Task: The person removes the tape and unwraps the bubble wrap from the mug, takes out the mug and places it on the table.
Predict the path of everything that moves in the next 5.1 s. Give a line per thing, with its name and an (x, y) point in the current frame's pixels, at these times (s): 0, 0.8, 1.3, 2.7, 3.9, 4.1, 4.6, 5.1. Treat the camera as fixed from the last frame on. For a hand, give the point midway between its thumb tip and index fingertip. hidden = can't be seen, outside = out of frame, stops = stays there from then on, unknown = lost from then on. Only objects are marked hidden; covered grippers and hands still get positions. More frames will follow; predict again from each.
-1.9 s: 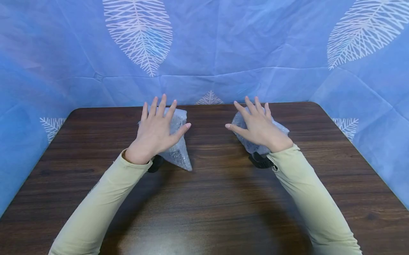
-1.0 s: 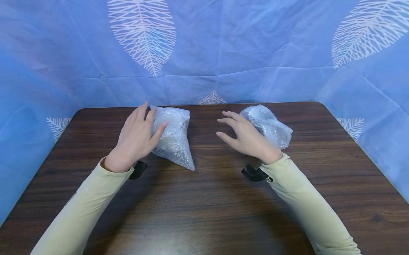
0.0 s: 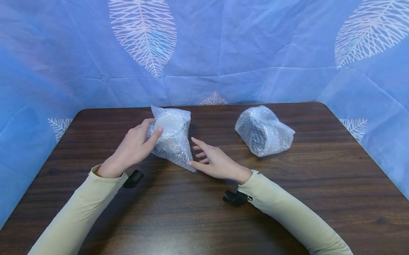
white mug with black rim and handle: (171, 137) (169, 142) (166, 146) (169, 142) (170, 146) stops
clear bubble wrap sheet: (172, 139) (170, 144) (167, 150) (171, 149) stops
left hand: (163, 123) (161, 130) (157, 136) (178, 154) (167, 153) (167, 153) (165, 157) (166, 150)
right hand: (195, 150) (190, 160) (184, 171) (188, 133) (186, 143) stops

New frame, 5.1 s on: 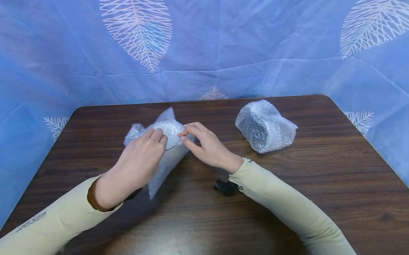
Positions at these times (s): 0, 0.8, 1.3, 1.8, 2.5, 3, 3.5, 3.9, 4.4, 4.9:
white mug with black rim and handle: (169, 143) (164, 145) (163, 145) (163, 145) (162, 145) (163, 144) (159, 143) (147, 142) stops
clear bubble wrap sheet: (168, 150) (163, 153) (162, 154) (162, 154) (162, 154) (164, 153) (162, 152) (151, 150) (150, 151) (147, 153)
left hand: (163, 148) (153, 138) (145, 131) (145, 136) (150, 155) (154, 162) (147, 158) (136, 159) (134, 148) (125, 148)
right hand: (186, 138) (184, 141) (185, 136) (187, 130) (193, 119) (194, 115) (190, 114) (178, 115) (179, 117) (165, 123)

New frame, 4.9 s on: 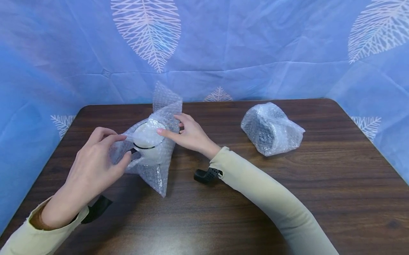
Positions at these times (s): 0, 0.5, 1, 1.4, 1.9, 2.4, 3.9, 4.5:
clear bubble wrap sheet: (153, 153) (145, 154) (135, 156) (130, 152) (128, 147) (129, 149) (141, 162) (141, 162)
left hand: (132, 147) (127, 151) (112, 154) (106, 164) (102, 172) (103, 190) (139, 147) (143, 149)
right hand: (171, 123) (165, 132) (172, 125) (178, 128) (184, 127) (185, 133) (217, 118) (233, 119)

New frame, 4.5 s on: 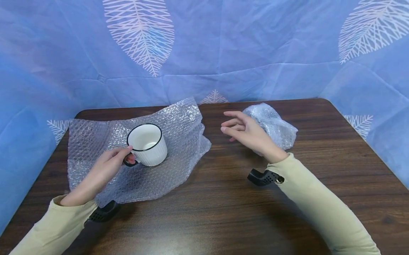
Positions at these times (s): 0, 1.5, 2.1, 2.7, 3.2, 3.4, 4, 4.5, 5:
white mug with black rim and handle: (147, 145) (146, 145) (140, 141) (147, 143) (166, 156) (173, 161) (195, 182) (197, 178) (186, 164)
clear bubble wrap sheet: (135, 167) (135, 167) (135, 167) (135, 167) (135, 167) (135, 167) (129, 152) (129, 152) (124, 148)
left hand: (139, 152) (139, 151) (134, 145) (137, 147) (154, 160) (159, 165) (179, 185) (183, 181) (174, 169)
right hand: (227, 120) (244, 131) stops

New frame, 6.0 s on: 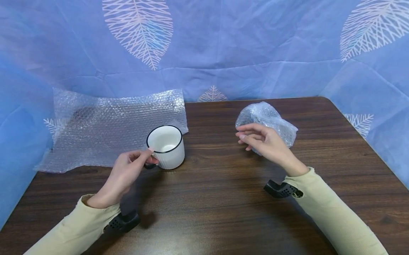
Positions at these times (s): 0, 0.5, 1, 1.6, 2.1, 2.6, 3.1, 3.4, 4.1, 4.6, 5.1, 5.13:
dark mug in bubble wrap: (266, 124) (266, 124) (266, 124) (266, 124) (266, 124) (263, 129) (263, 130) (262, 138) (260, 156) (258, 165) stops
left hand: (160, 154) (161, 160) (165, 160) (166, 145) (202, 150) (220, 151) (231, 154) (232, 153) (245, 148) (253, 157) stops
right hand: (243, 133) (244, 134) (250, 131) (272, 121) (277, 118) (277, 117) (276, 122) (276, 128) (274, 146) (269, 158) (257, 161) (256, 162)

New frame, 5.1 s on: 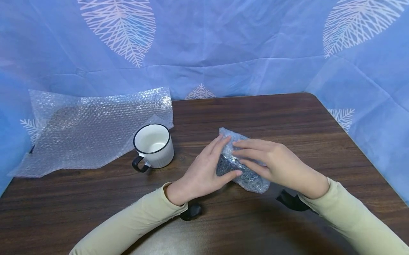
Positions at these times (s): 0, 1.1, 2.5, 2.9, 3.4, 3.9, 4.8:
right hand: (241, 158) (239, 161) (241, 155) (240, 150) (240, 153) (240, 153) (240, 156)

